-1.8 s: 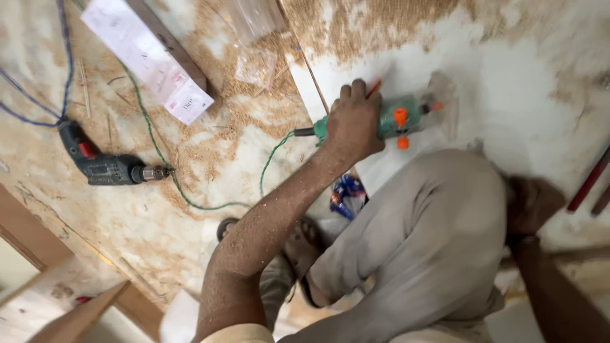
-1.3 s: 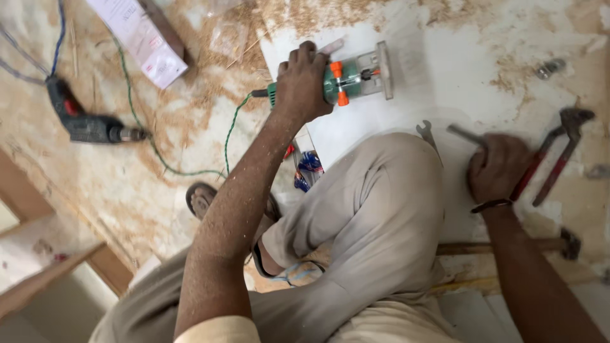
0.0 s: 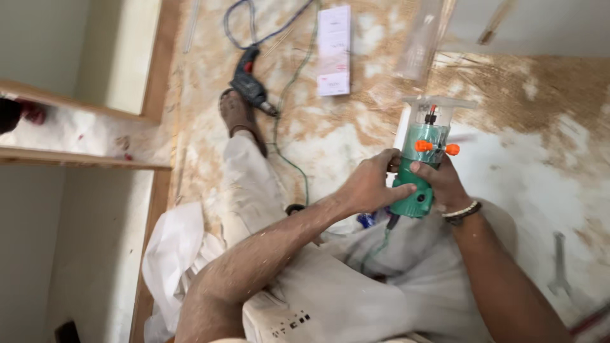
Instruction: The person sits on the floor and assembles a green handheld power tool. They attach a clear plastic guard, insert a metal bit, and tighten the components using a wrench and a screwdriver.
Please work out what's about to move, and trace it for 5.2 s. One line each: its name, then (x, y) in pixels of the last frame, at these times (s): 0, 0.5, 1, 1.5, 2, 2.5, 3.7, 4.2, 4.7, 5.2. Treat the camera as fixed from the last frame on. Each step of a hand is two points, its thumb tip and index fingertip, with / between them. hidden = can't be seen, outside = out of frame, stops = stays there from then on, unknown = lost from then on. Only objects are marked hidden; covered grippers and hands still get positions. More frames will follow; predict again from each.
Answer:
green trim router: (417, 173) (375, 170) (375, 167) (373, 169) (368, 173) (367, 175) (369, 176) (366, 183) (377, 182) (373, 174)
clear plastic guard with orange knobs: (431, 126) (378, 132) (378, 128) (368, 131) (362, 135) (365, 134) (362, 131) (351, 141) (364, 135) (357, 120)
orange-tipped router bit: (433, 110) (369, 120) (370, 116) (365, 117) (357, 123) (357, 122) (352, 123) (342, 134) (356, 129) (354, 115)
left hand: (415, 190)/(402, 153) (369, 157)/(358, 149) (372, 145)/(359, 146) (365, 154)/(358, 167) (353, 145)/(349, 156) (359, 152)/(348, 155) (379, 150)/(360, 137) (337, 145)/(366, 143) (359, 138)/(380, 142) (352, 137)/(348, 139)
right hand: (414, 167)/(407, 150) (370, 169)/(368, 158) (365, 163)/(362, 150) (363, 163)/(359, 153) (358, 169)/(354, 157) (361, 167)/(358, 158) (360, 176)/(354, 169) (356, 183)/(352, 180) (369, 172)/(361, 173) (360, 161)/(357, 162)

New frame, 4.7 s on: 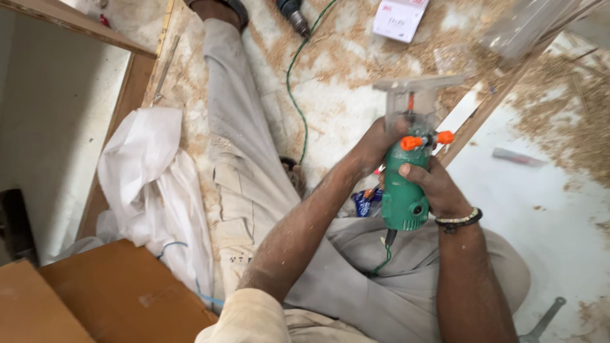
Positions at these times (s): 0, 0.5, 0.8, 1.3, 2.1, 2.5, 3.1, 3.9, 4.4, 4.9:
green trim router: (406, 183) (408, 169) (411, 173) (412, 165) (421, 138) (450, 132) (537, 193) (517, 194) (516, 193) (597, 224)
clear plastic guard with orange knobs: (413, 110) (422, 87) (430, 93) (426, 94) outside (589, 266) (574, 265) stops
orange-tipped router bit: (411, 101) (413, 78) (420, 82) (420, 83) (429, 97) (459, 91) (550, 195) (532, 203) (534, 203) (559, 216)
flat steel wrench: (544, 321) (544, 321) (544, 321) (544, 321) (544, 321) (544, 321) (544, 321) (530, 302) (484, 275) (608, 316)
open-ended steel wrench: hidden hidden hidden hidden hidden hidden (514, 288) (514, 288) (507, 296) outside
left hand: (411, 118)/(431, 129) (403, 113)/(396, 113) (423, 127)/(393, 120) (443, 142)/(399, 83) outside (533, 269)/(591, 242) (450, 200)/(510, 162) (463, 190)/(497, 166) (463, 190)/(499, 165) (540, 304)/(561, 267)
right hand: (403, 169)/(389, 161) (395, 145)/(389, 142) (397, 145)/(395, 139) (394, 154)/(394, 144) (386, 142)/(389, 139) (412, 127)/(410, 129) (502, 176)/(485, 158) (517, 310)/(542, 323) (479, 284)/(491, 290) outside

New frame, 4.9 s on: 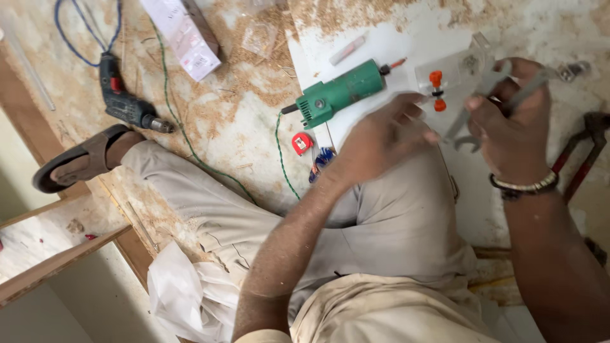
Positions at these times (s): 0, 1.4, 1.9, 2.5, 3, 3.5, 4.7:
green trim router: (340, 93) (340, 93) (340, 93) (325, 83) (306, 97) (314, 95) (322, 83)
flat steel wrench: (474, 103) hidden hidden (367, 36) (373, 38) (366, 44) (374, 29)
open-ended steel wrench: (510, 105) (477, 60) (442, 50) (415, 42) hidden hidden (422, 53)
left hand: (424, 146)/(413, 106) (376, 31)/(371, 34) unknown
right hand: (477, 104)/(499, 86) (533, 48)/(467, 77) (482, 18)/(453, 64) (457, 18)/(431, 47) (468, 40)/(436, 72) (489, 90)/(462, 121) (461, 21)/(434, 60)

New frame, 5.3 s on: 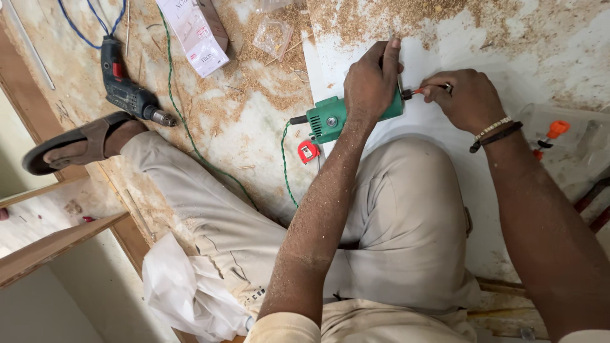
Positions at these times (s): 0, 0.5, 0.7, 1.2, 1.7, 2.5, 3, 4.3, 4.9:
green trim router: (341, 114) (338, 114) (340, 115) (336, 118) (339, 115) (346, 113) (342, 116) (372, 132) (362, 128)
flat steel wrench: (398, 76) (395, 66) (394, 60) (390, 54) (391, 46) hidden hidden hidden (386, 51)
open-ended steel wrench: (446, 88) (448, 85) (432, 80) (419, 94) (401, 91) hidden hidden (411, 122) (441, 124)
left hand: (396, 43)/(396, 52) (401, 58)/(396, 62) (403, 65)/(395, 65) (398, 64)/(390, 45) (397, 51)/(387, 47) (387, 29)/(385, 42) (381, 26)/(391, 31) (395, 58)/(393, 67) (390, 38)/(402, 61)
right hand: (426, 90)/(423, 90) (424, 90)/(421, 87) (431, 89)/(433, 79) (488, 68)/(453, 104) (453, 46)/(427, 80) (409, 65)/(414, 95) (409, 87)/(417, 106) (434, 156)/(442, 160) (457, 128)/(452, 124)

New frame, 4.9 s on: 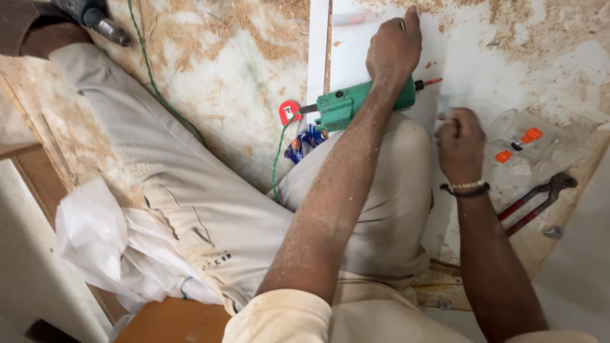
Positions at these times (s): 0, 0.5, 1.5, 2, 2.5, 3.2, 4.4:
green trim router: (360, 101) (353, 103) stops
flat steel wrench: (402, 26) (403, 36) (405, 40) (406, 34) stops
open-ended steel wrench: (443, 112) (445, 149) stops
left hand: (412, 12)/(413, 42) (416, 40)/(403, 54) stops
right hand: (451, 120)/(446, 116) (432, 99)/(425, 70) (424, 93)/(423, 74) (421, 102)/(425, 70) (431, 83)/(427, 66) (431, 86)/(427, 88) (427, 88)/(424, 79)

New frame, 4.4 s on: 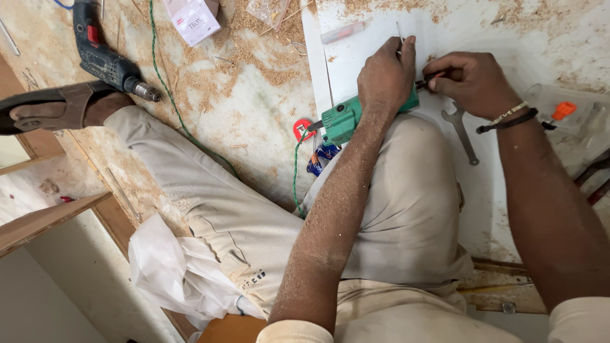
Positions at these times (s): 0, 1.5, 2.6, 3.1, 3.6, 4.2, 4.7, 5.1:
green trim router: (354, 114) (355, 116) (385, 98) (360, 111) (300, 236) (327, 244) (333, 236) (334, 235)
orange-tipped router bit: (434, 78) (449, 75) (449, 75) (412, 75) (302, 272) (373, 284) (408, 261) (409, 261)
red-handled pincers: (594, 176) (594, 176) (592, 207) (573, 197) (460, 181) (452, 289) (446, 289) (446, 284)
left hand: (411, 39)/(403, 55) (415, 42)/(409, 49) (407, 48)/(370, 21) (373, 114)/(362, 81) (302, 267)/(305, 225) (348, 263)/(356, 242) (350, 255)/(358, 238) (350, 256)/(360, 239)
right hand: (432, 83)/(428, 73) (456, 58)/(453, 82) (578, 206)/(577, 196) (552, 213)/(545, 176) (461, 216)/(456, 193) (468, 322)/(468, 305) (467, 320)/(442, 273) (468, 319)/(447, 275)

